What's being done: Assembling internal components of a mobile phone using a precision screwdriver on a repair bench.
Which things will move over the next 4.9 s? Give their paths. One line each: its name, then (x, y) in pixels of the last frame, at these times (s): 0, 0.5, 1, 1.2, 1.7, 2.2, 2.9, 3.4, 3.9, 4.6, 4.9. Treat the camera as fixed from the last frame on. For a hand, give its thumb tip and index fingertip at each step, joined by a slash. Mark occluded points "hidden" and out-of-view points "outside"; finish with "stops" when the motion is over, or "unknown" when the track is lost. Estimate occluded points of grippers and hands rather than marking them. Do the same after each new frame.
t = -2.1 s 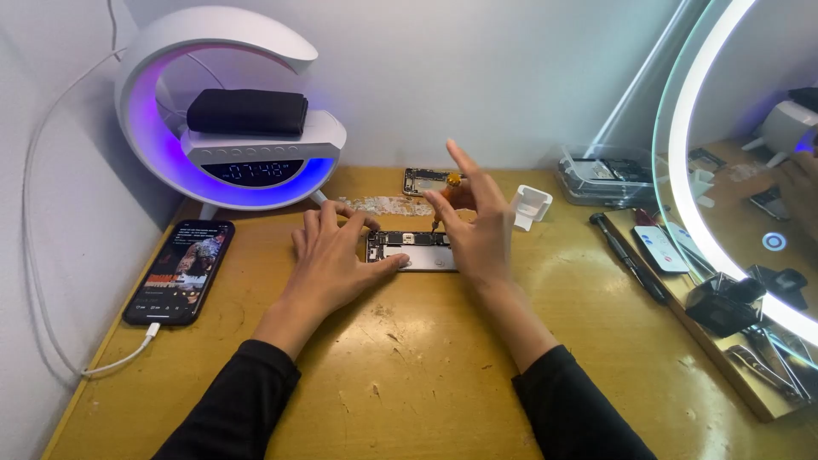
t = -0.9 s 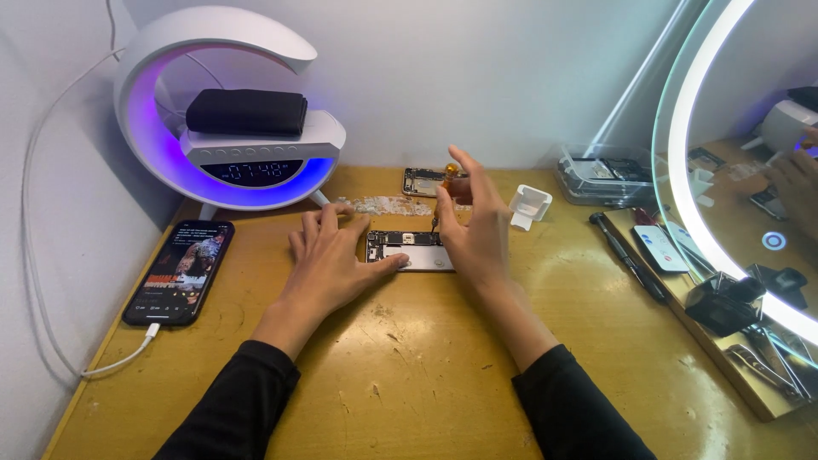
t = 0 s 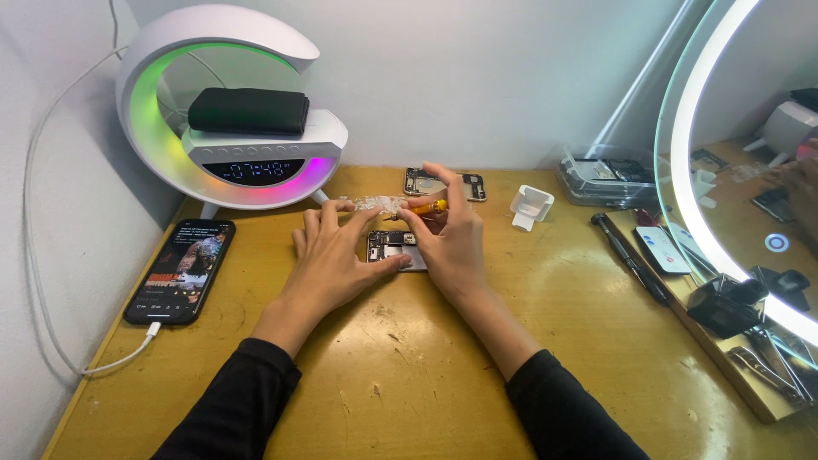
gold precision screwdriver: (422, 210) (421, 218) (427, 211) (421, 215) (420, 219) (427, 209) (467, 202) (467, 201) stops
left hand: (405, 263)/(376, 214) (410, 260)/(381, 218) (411, 260)/(377, 216) (409, 259)/(377, 215) (411, 259)/(381, 221) (409, 259)/(378, 220) (406, 262)/(384, 220) (404, 262)/(389, 234) stops
right hand: (403, 213)/(427, 163) (398, 222)/(416, 172) (409, 212)/(426, 166) (402, 217)/(417, 170) (403, 224)/(413, 172) (413, 208)/(431, 161) (450, 193)/(469, 148) (447, 194)/(464, 150) stops

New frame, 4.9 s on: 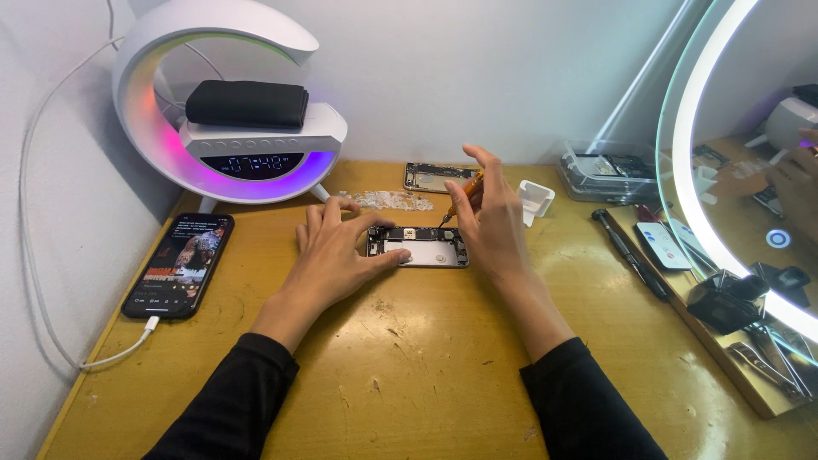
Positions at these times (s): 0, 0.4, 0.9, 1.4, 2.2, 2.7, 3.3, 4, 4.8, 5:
gold precision screwdriver: (461, 197) (453, 197) (448, 195) (441, 191) (453, 191) (450, 193) (427, 195) (419, 204) (460, 196) (462, 195)
left hand: (405, 256)/(390, 230) (405, 256)/(390, 229) (407, 255)/(390, 229) (407, 256)/(390, 229) (407, 256)/(389, 229) (405, 256)/(390, 230) (407, 256)/(378, 205) (404, 255)/(385, 214) stops
right hand: (449, 186)/(465, 148) (434, 186)/(451, 153) (433, 188)/(442, 149) (433, 186)/(435, 148) (454, 185)/(453, 143) (445, 182)/(452, 144) (422, 195)/(431, 174) (407, 209)/(414, 188) (456, 180)/(463, 161) (456, 180)/(461, 161)

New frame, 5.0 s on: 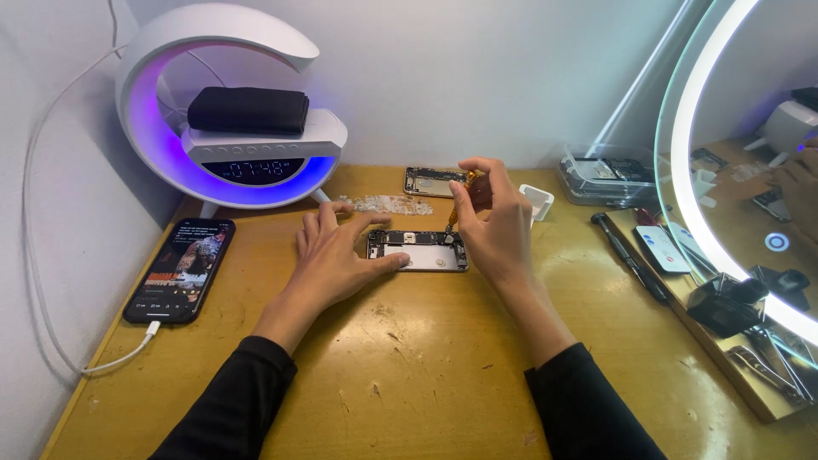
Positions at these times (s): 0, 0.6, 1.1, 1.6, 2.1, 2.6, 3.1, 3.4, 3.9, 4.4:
gold precision screwdriver: (461, 199) (459, 201) (457, 204) (455, 204) (456, 203) (457, 202) (457, 196) (471, 192) (506, 180) (508, 181)
left hand: (404, 261)/(387, 222) (405, 259)/(386, 223) (408, 260)/(385, 225) (406, 261)/(382, 226) (405, 262)/(377, 227) (406, 260)/(377, 225) (418, 246)/(410, 232) (449, 238)/(443, 227) (405, 214)/(403, 214) (400, 221)/(401, 213)
right hand: (456, 185)/(460, 166) (446, 188)/(457, 170) (450, 198)/(446, 165) (450, 198)/(455, 161) (444, 200)/(464, 146) (454, 197)/(452, 155) (459, 189)/(481, 142) (479, 176)/(508, 139) (517, 162)/(550, 136) (519, 170)/(534, 143)

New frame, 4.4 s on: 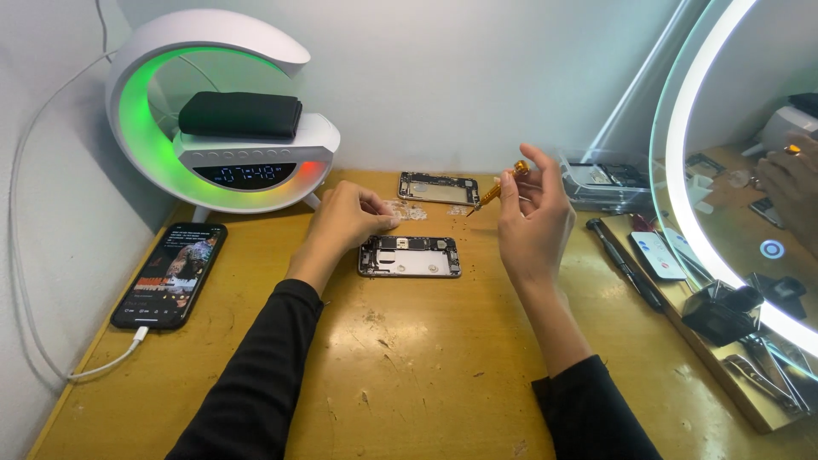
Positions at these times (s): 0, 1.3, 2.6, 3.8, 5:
gold precision screwdriver: (498, 188) (449, 199) (473, 202) (478, 220) (476, 217)
left hand: (392, 227)/(394, 219) (423, 234)/(422, 226) (430, 244)/(430, 242) (426, 269)/(425, 257) (443, 269)/(439, 259)
right hand: (509, 177)/(525, 149) (461, 185)/(471, 157) (464, 204)/(501, 156) (467, 227)/(485, 175) (465, 223)/(491, 173)

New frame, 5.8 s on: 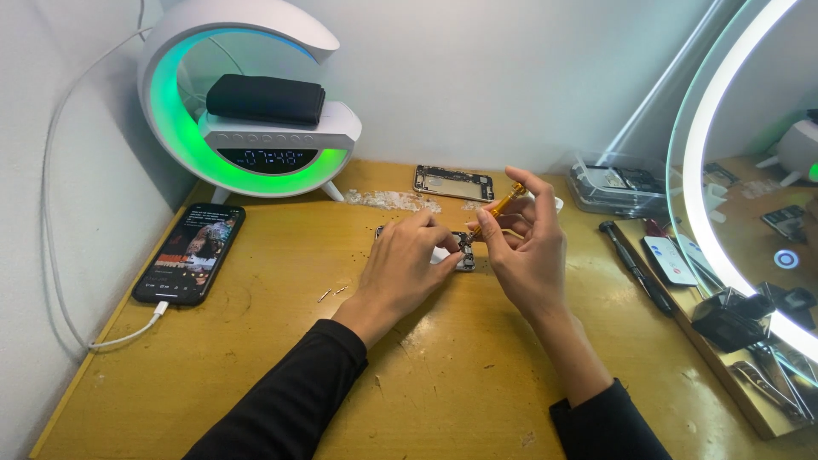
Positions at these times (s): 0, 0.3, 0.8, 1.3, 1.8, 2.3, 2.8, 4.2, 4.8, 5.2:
right hand: (481, 217)/(509, 168) (483, 216)/(510, 168) (481, 217)/(509, 168) (486, 218)/(504, 169) (481, 221)/(498, 171) (479, 219)/(492, 170) (476, 220)/(493, 174) (468, 220)/(481, 175) (476, 220)/(486, 174) (473, 225)/(488, 171)

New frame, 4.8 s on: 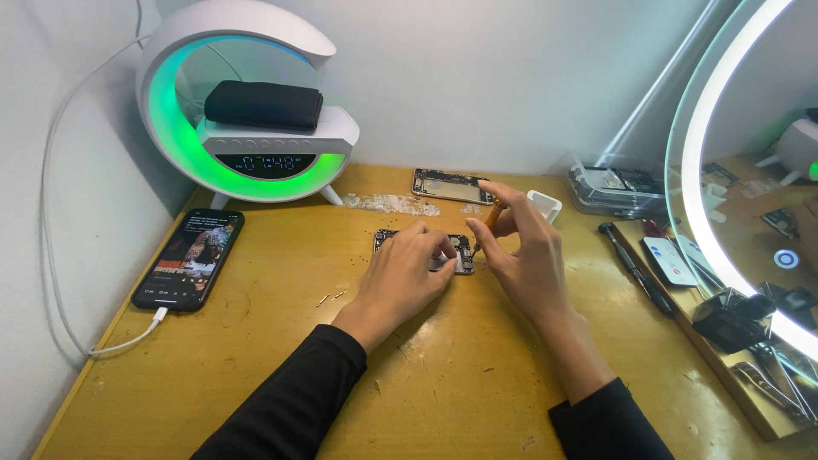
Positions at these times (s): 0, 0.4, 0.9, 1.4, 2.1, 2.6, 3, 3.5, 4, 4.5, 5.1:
gold precision screwdriver: (489, 222) (492, 223) (512, 204) (498, 202) (494, 212) (495, 213) (493, 214) (492, 214) (500, 213) (498, 217) (490, 217)
left hand: (452, 265)/(448, 260) (452, 264)/(449, 261) (451, 264)/(447, 259) (452, 263)/(449, 260) (449, 243)/(441, 241) (447, 241)/(443, 238) (445, 243)/(442, 240) (445, 243)/(443, 238) (444, 251)/(442, 240) (445, 258)/(442, 248) (445, 258)/(441, 250)
right hand: (474, 224)/(483, 178) (471, 228)/(485, 175) (496, 202)/(527, 164) (480, 202)/(502, 175) (478, 206)/(507, 175) (479, 207)/(507, 175) (477, 209)/(505, 176) (474, 211)/(502, 177) (487, 207)/(513, 171) (484, 213)/(506, 170) (483, 215)/(494, 160)

